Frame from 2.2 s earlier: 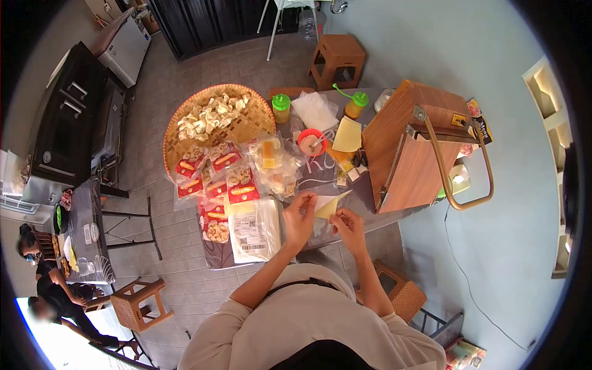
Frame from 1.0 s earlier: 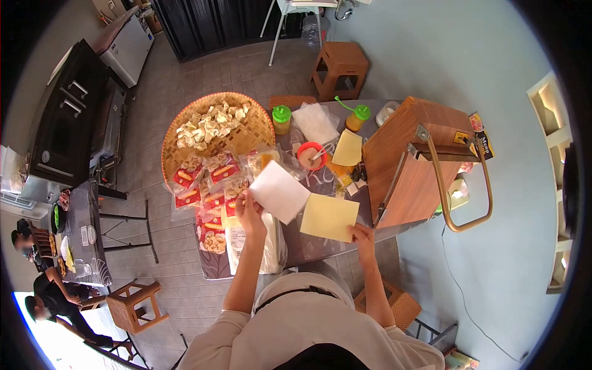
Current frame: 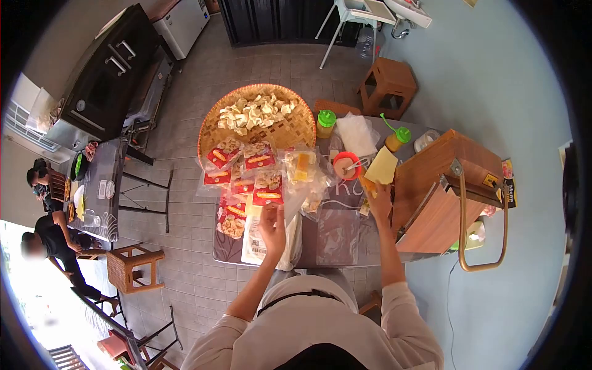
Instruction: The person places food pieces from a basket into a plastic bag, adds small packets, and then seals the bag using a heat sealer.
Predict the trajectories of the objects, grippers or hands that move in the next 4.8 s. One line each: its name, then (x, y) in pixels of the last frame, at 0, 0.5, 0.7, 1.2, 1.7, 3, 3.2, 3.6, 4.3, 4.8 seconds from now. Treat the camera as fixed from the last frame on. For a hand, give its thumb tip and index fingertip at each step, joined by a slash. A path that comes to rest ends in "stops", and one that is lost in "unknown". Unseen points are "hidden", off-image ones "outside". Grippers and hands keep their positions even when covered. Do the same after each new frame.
red product label sticker with white back: (289, 202) (345, 238) (351, 242) (350, 240) (343, 236) (338, 241) stops
left hand: (279, 207)/(278, 207) (343, 231)/(341, 231) (348, 240)/(346, 236) (332, 241)/(329, 230) (330, 243)/(327, 238) (325, 246)/(322, 244) stops
right hand: (372, 190)/(378, 181) (332, 255)/(345, 240) (345, 255)/(355, 244) (357, 248)/(355, 245) (354, 246)/(353, 241) (352, 247)/(353, 246) stops

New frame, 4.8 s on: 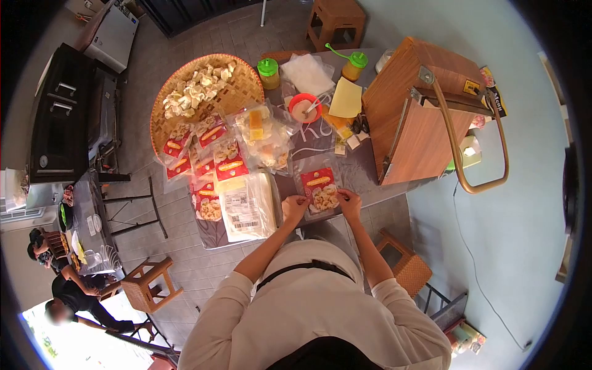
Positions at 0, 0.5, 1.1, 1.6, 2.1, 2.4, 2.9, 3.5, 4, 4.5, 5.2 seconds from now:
left hand: (308, 200)/(305, 199) (309, 200)/(305, 199) (308, 200)/(305, 198) (309, 200)/(306, 198) (309, 199)/(304, 198) (309, 199)/(305, 198) (310, 200)/(305, 198) (310, 202)/(304, 196) (315, 211)/(308, 178) (315, 217)/(305, 176) (311, 216)/(300, 174)
right hand: (338, 193)/(339, 190) (337, 193)/(340, 190) (337, 193)/(339, 190) (337, 192)/(339, 190) (337, 192)/(339, 189) (337, 192)/(339, 189) (337, 192)/(339, 189) (337, 192)/(339, 189) (335, 199)/(339, 188) (322, 186)/(326, 166) (301, 198)/(305, 177)

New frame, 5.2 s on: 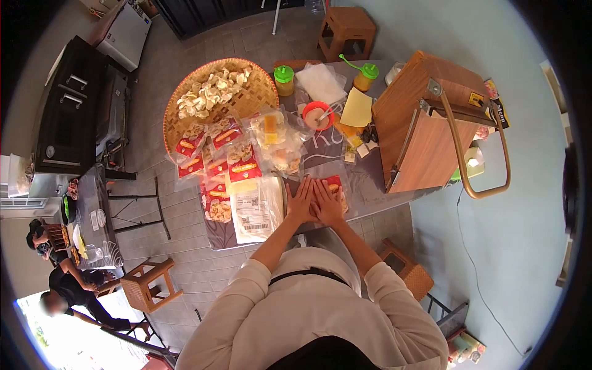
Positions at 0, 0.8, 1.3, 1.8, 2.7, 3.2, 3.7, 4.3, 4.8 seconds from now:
red product label sticker with white back: (328, 197) (328, 197) (328, 197) (328, 197) (328, 197) (328, 197) (328, 197) (338, 212) (319, 218)
clear plastic bag: (327, 192) (327, 192) (327, 192) (327, 192) (327, 192) (327, 192) (327, 192) (340, 201) (328, 206)
right hand: (311, 203)/(316, 183) (324, 197)/(330, 178) unknown

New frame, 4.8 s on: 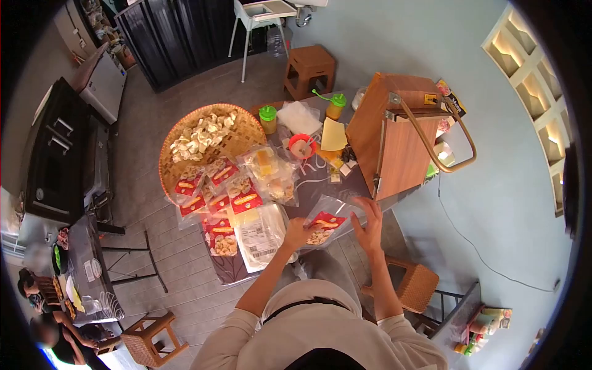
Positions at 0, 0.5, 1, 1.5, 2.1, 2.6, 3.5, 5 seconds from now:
red product label sticker with white back: (323, 228) (301, 227) (318, 225) (296, 217) (222, 224) (203, 239) (209, 246) (227, 236)
clear plastic bag: (327, 221) (303, 218) (318, 216) (296, 215) (225, 224) (208, 237) (216, 244) (234, 236)
left hand: (320, 225)/(310, 225) (308, 225)/(297, 223) (322, 228)/(309, 218) (289, 231)/(279, 225) (223, 239)/(220, 235) (186, 231)/(181, 219) (176, 228)/(211, 218) (200, 219)/(222, 214)
right hand: (357, 212)/(362, 199) (325, 199)/(324, 192) (339, 203)/(338, 198) (323, 209)/(323, 207) (262, 226)/(261, 213) (240, 237)/(227, 221) (240, 251)/(224, 235) (263, 243)/(261, 227)

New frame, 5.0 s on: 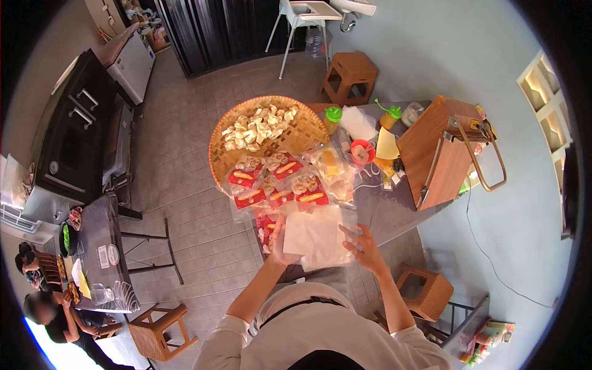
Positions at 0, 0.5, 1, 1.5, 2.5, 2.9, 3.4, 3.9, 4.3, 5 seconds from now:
red product label sticker with white back: (310, 234) (316, 211) (316, 209) (317, 210) (308, 207) (286, 206) (226, 193) (214, 202) (228, 196) (257, 183)
clear plastic bag: (317, 235) (323, 213) (321, 213) (322, 217) (314, 212) (290, 210) (230, 193) (220, 202) (233, 197) (263, 186)
pale dumpling piece: hidden hidden hidden hidden hidden hidden hidden (228, 144) (235, 142) (284, 205)
left hand: (277, 215)/(304, 211) (274, 213)/(312, 197) (270, 211)/(309, 194) (274, 214)/(319, 205) (266, 204)/(282, 189) (260, 213)/(288, 199) (199, 203)/(218, 183) (190, 214)/(209, 196) unknown
right hand: (344, 243)/(343, 227) (339, 233)/(340, 219) (340, 247)/(333, 240) (321, 248)/(311, 230) (320, 246)/(312, 225) (301, 239)/(291, 224) (272, 176)/(265, 169) (231, 150)/(230, 141) (236, 145)/(236, 140) (293, 209)/(290, 197)

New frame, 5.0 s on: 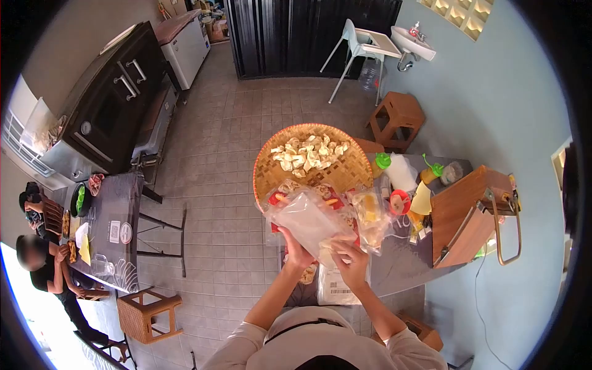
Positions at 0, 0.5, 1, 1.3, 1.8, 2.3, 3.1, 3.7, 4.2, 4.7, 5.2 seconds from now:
red product label sticker with white back: (306, 218) (331, 234) (339, 243) (337, 249) (336, 245) (334, 246) (232, 228) (247, 232) (299, 216) (323, 234) (337, 248)
clear plastic bag: (311, 223) (336, 245) (342, 251) (341, 256) (340, 253) (338, 253) (239, 230) (251, 234) (303, 217) (328, 240) (345, 259)
pale dumpling piece: (327, 246) (328, 245) (333, 244) (325, 248) (322, 246) (319, 247) (210, 236) (223, 237) (275, 216) (311, 236) (328, 247)
pale dumpling piece: hidden hidden hidden hidden hidden hidden hidden (304, 170) (340, 239) (344, 254) (344, 245)
left hand: (276, 228)/(303, 209) (300, 250)/(334, 237) (309, 247)/(342, 241) (321, 254)/(342, 247) (321, 248)/(336, 244) (324, 254)/(336, 248) (214, 232)/(225, 219) (226, 232)/(237, 223) (278, 212)/(294, 203) (320, 238)/(332, 230) (337, 254)/(347, 248)
right hand: (334, 252)/(335, 241) (344, 267)/(336, 246) (339, 273)/(342, 247) (332, 270)/(331, 252) (328, 267)/(323, 250) (325, 274)/(317, 259) (316, 209)/(311, 203) (304, 176)/(304, 168) (350, 244)/(343, 235) (353, 275)/(348, 253) (360, 274)/(354, 243)

